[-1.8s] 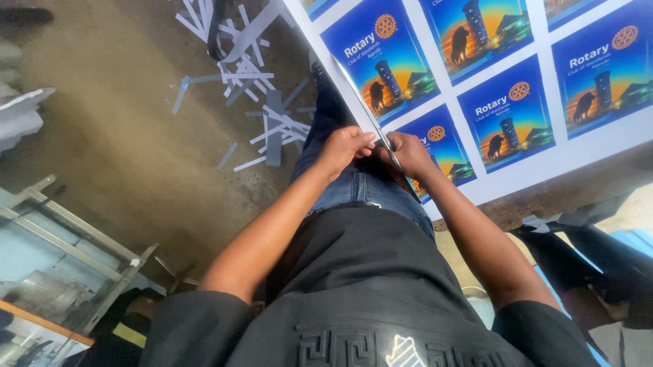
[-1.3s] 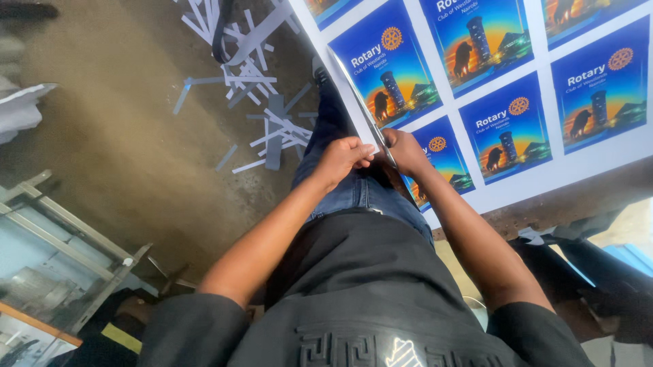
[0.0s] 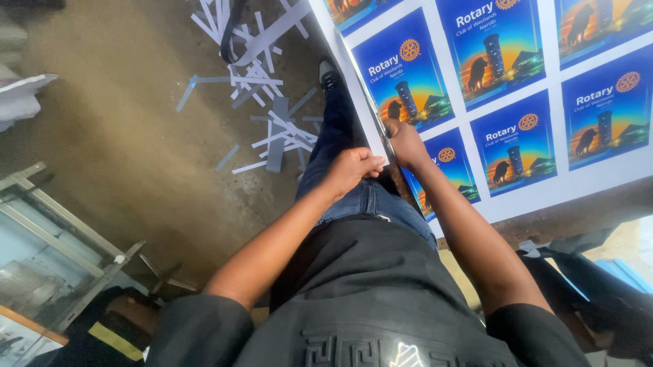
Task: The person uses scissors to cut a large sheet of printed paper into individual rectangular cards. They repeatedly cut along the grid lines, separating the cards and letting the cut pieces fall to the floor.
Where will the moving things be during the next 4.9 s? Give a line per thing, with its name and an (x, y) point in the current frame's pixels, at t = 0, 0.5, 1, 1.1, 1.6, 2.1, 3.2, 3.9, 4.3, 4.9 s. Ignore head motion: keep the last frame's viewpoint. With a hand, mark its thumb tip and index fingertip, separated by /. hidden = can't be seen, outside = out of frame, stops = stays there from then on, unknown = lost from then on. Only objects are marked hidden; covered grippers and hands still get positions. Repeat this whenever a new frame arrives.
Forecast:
large metal scissors: (371, 104) (368, 95) (368, 89) (367, 88) (363, 79) (355, 62) (344, 35) (336, 21) (331, 8) outside
long white paper strip: (344, 71) (342, 68) (342, 65) (341, 65) (339, 63) (338, 59) (333, 52) (329, 50) (327, 47) (322, 47)
left hand: (385, 161)/(379, 167) (386, 162)/(379, 168) (385, 163)/(379, 170) (386, 165)/(380, 171) (385, 166)/(380, 171) (386, 167)/(381, 172) (385, 173)/(379, 178) (383, 174)/(376, 182) (382, 175)/(376, 183) (379, 175)/(363, 185)
right hand: (374, 139)/(380, 136) (369, 129)/(377, 129) (367, 122)/(378, 125) (366, 118)/(372, 119) (363, 112)/(370, 111) (360, 94)/(366, 97) (344, 65)/(350, 67) (340, 47)/(352, 55) (338, 28)/(345, 39) (331, 21)/(343, 29)

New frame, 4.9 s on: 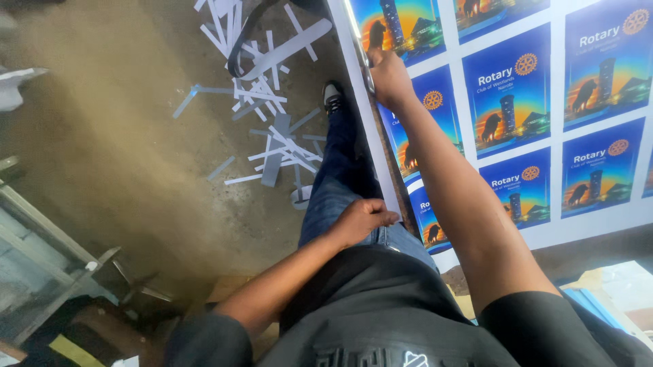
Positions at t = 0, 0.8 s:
large metal scissors: (359, 46) (436, 195)
long white paper strip: (360, 96) outside
left hand: (398, 216)/(382, 224) (299, 171)/(295, 166)
right hand: (363, 67)/(374, 75) (439, 229)/(449, 226)

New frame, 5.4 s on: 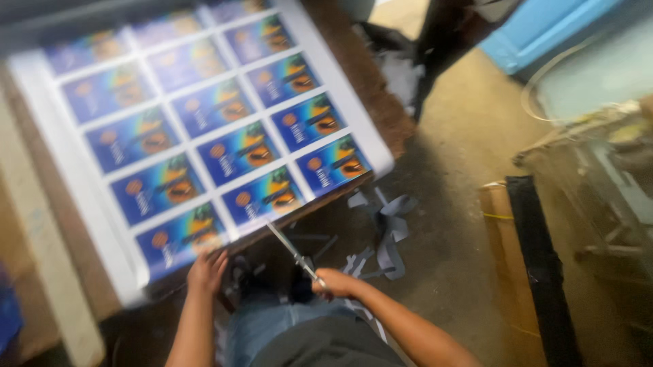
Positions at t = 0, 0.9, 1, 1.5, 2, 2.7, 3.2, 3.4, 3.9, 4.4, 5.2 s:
large metal scissors: (301, 261) (263, 273) (260, 269) (324, 257) (461, 266) (467, 286) (413, 274) (390, 271) (474, 282) (400, 256) (326, 269)
left hand: (204, 257)/(208, 251) (230, 244)/(234, 249) (230, 244)/(234, 248) (207, 254)/(211, 255) (205, 246)/(206, 251) stops
right hand: (313, 291)/(320, 292) (272, 307)/(273, 306) (266, 304)/(268, 303) (335, 280)/(339, 283) (459, 277)/(463, 279) (458, 298)/(459, 304) (412, 284)/(421, 289) (391, 284)/(399, 287) (482, 287)/(486, 292) (403, 284)/(411, 287) (343, 289)/(354, 284)

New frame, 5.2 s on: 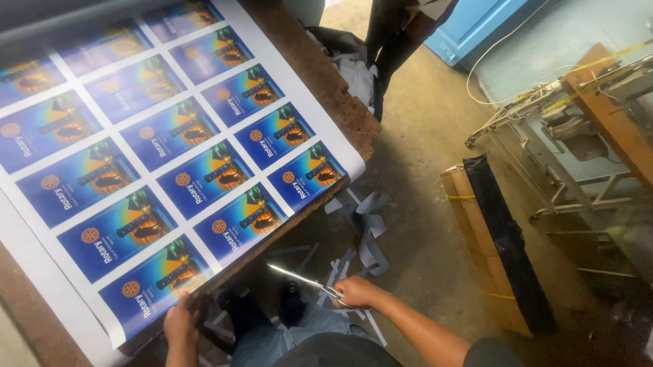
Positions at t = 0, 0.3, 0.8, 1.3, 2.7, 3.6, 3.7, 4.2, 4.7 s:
large metal scissors: (314, 284) (286, 288) (258, 303) (242, 301) (240, 299) (238, 295) (235, 291) (234, 288) (224, 276)
left hand: (185, 287)/(186, 293) (184, 288)/(191, 290) (203, 280)/(210, 284) stops
right hand: (335, 302)/(344, 294) (306, 317)/(316, 315) (275, 330)/(278, 330) (248, 333)/(253, 332) (248, 327)/(253, 329) (241, 323)/(250, 326) (238, 320)/(247, 322) (237, 316)/(247, 320) (224, 302)/(237, 306)

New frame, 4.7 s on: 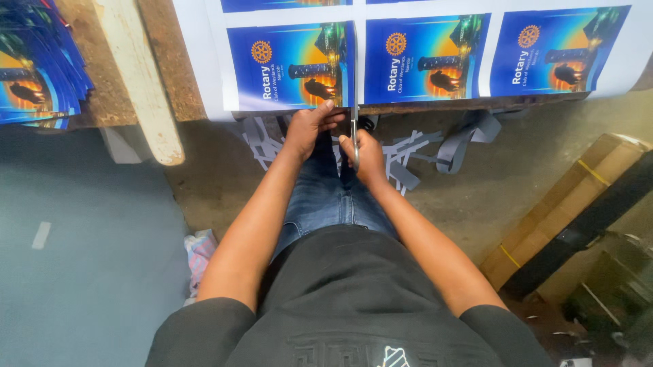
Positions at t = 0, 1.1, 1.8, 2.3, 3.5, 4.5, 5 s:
large metal scissors: (355, 108) (355, 81) (354, 57) (353, 45) outside outside outside
right hand: (341, 137)/(349, 148) (335, 104)/(347, 122) (334, 84)/(350, 104) (333, 72)/(350, 93) (329, 28)/(350, 55) outside/(352, 26) outside/(353, 5)

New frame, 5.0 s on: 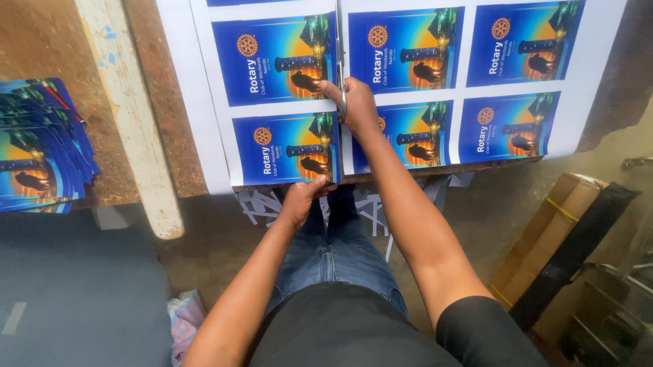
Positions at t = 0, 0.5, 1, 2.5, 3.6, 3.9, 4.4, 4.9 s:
large metal scissors: (340, 61) (345, 49) (346, 50) (342, 18) outside outside outside outside
left hand: (327, 177)/(330, 177) (324, 149)/(323, 157) (355, 128)/(352, 104) (355, 129)/(355, 100) stops
right hand: (325, 77)/(343, 95) (327, 80)/(342, 98) (329, 84)/(344, 105) (329, 56)/(339, 70) (327, 2)/(334, 14) outside outside outside

